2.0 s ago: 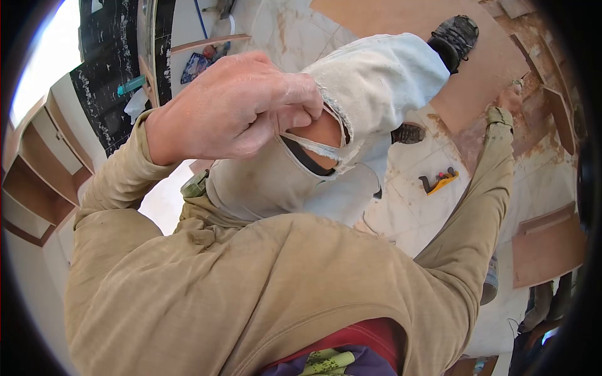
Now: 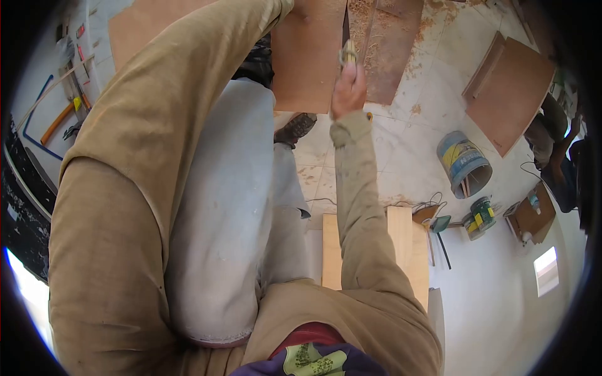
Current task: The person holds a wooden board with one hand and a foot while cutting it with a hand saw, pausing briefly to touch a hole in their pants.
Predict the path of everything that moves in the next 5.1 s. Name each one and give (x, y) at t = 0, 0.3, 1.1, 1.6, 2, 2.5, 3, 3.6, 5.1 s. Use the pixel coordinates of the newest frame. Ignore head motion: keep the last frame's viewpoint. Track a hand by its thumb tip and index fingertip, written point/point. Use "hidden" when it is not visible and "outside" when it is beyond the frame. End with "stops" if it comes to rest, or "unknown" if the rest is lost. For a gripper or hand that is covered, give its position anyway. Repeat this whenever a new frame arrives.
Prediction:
hand saw with yellow handle: (348, 45) (349, 31) (351, 7) (349, 8) (349, 20) (350, 4) (351, 5) (349, 67) (345, 74)
right hand: (349, 65)/(344, 66) (348, 48)/(346, 49) (348, 25)/(349, 33) (346, 25)/(348, 33) (346, 35)/(349, 42) (349, 13)/(351, 21) (349, 17)/(350, 24) (351, 92)/(348, 89) (344, 95)/(343, 91)

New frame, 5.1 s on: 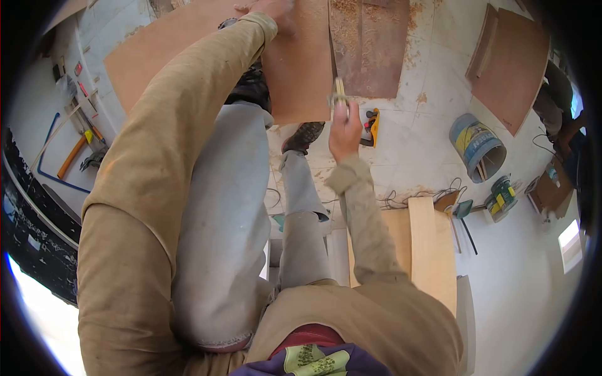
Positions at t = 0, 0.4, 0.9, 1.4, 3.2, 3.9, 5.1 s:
hand saw with yellow handle: (338, 81) (341, 119) (342, 122) (331, 15) (332, 27) (333, 29) (335, 105)
left hand: (281, 9)/outside (284, 23)/outside (287, 10)/outside (291, 34)/outside outside outside outside
right hand: (340, 103)/(339, 98) (345, 146)/(340, 141) (346, 151)/(344, 142) (329, 31)/(331, 35) (334, 41)/(335, 47) (336, 57)/(334, 59) (338, 130)/(339, 120)

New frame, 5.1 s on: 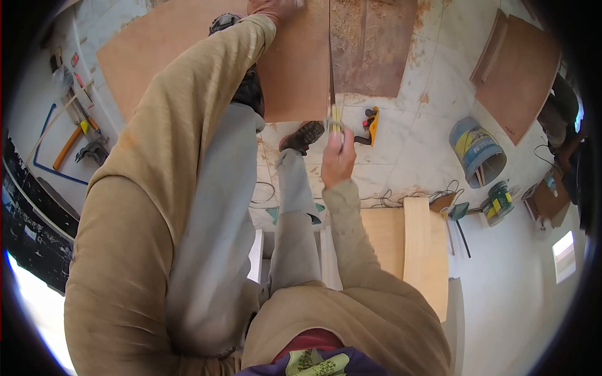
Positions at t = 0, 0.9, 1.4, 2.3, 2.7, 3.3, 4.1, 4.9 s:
hand saw with yellow handle: (333, 105) (333, 47) (333, 45) (339, 92) (333, 28) (330, 14) (341, 131) (333, 19)
left hand: outside outside outside outside stops
right hand: (334, 132)/(336, 122) (331, 69)/(333, 66) (332, 63)/(333, 56) (342, 122)/(340, 123) (333, 49)/(337, 58) (332, 28)/(326, 38) (344, 152)/(344, 136) (334, 40)/(332, 43)

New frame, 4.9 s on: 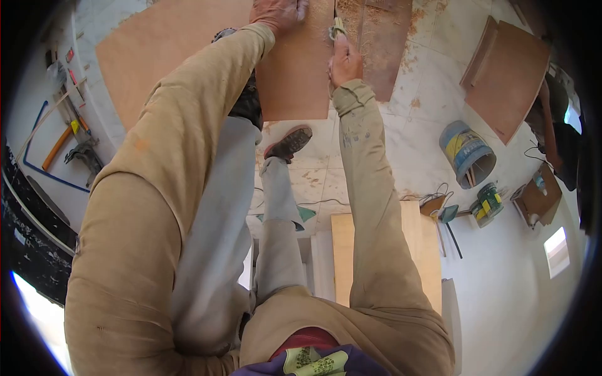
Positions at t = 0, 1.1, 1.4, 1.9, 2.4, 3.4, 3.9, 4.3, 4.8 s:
hand saw with yellow handle: (338, 22) (338, 27) (342, 134) (342, 131) (341, 132) (336, 25) (338, 24) (340, 75) (339, 81)
right hand: (338, 42)/(335, 45) (341, 43)/(334, 49) (347, 152)/(345, 135) (348, 154)/(344, 140) (346, 147)/(344, 132) (337, 41)/(339, 31) (340, 48)/(333, 46) (345, 106)/(343, 95) (341, 102)/(343, 89)

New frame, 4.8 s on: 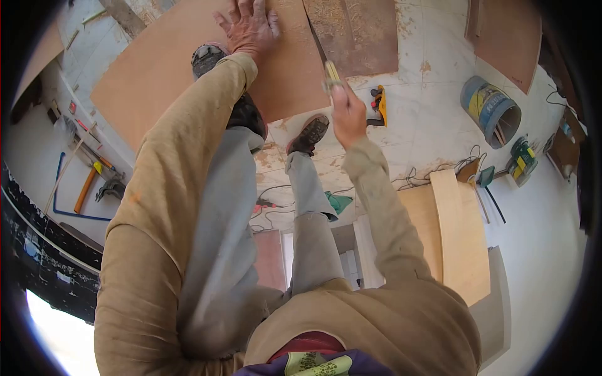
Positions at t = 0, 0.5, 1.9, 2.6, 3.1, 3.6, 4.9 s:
hand saw with yellow handle: (327, 63) (333, 82) (312, 16) (343, 114) (306, 12) (312, 29) (344, 120)
left hand: (270, 16)/outside (256, 45)/outside (263, 52)/(250, 3) stops
right hand: (334, 85)/(335, 71) (344, 110)/(339, 98) (319, 33)/(320, 42) (355, 143)/(348, 138) (309, 28)/(306, 38) (320, 45)/(326, 51) (350, 135)/(347, 135)

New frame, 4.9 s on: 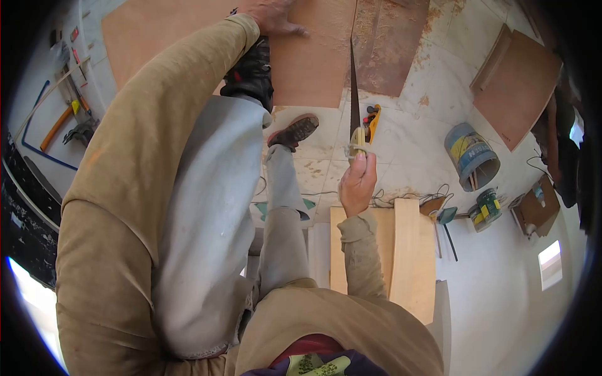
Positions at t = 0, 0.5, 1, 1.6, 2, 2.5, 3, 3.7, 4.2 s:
hand saw with yellow handle: (356, 124) (356, 117) (356, 111) (356, 119) (355, 99) (352, 119) (351, 133) (358, 35) (354, 99)
right hand: (358, 139)/(353, 138) (357, 142)/(354, 136) (355, 138)/(354, 134) (358, 147)/(355, 143) (359, 127)/(354, 126) (355, 147)/(348, 143) (355, 148)/(351, 145) (359, 51)/(358, 56) (358, 126)/(353, 121)

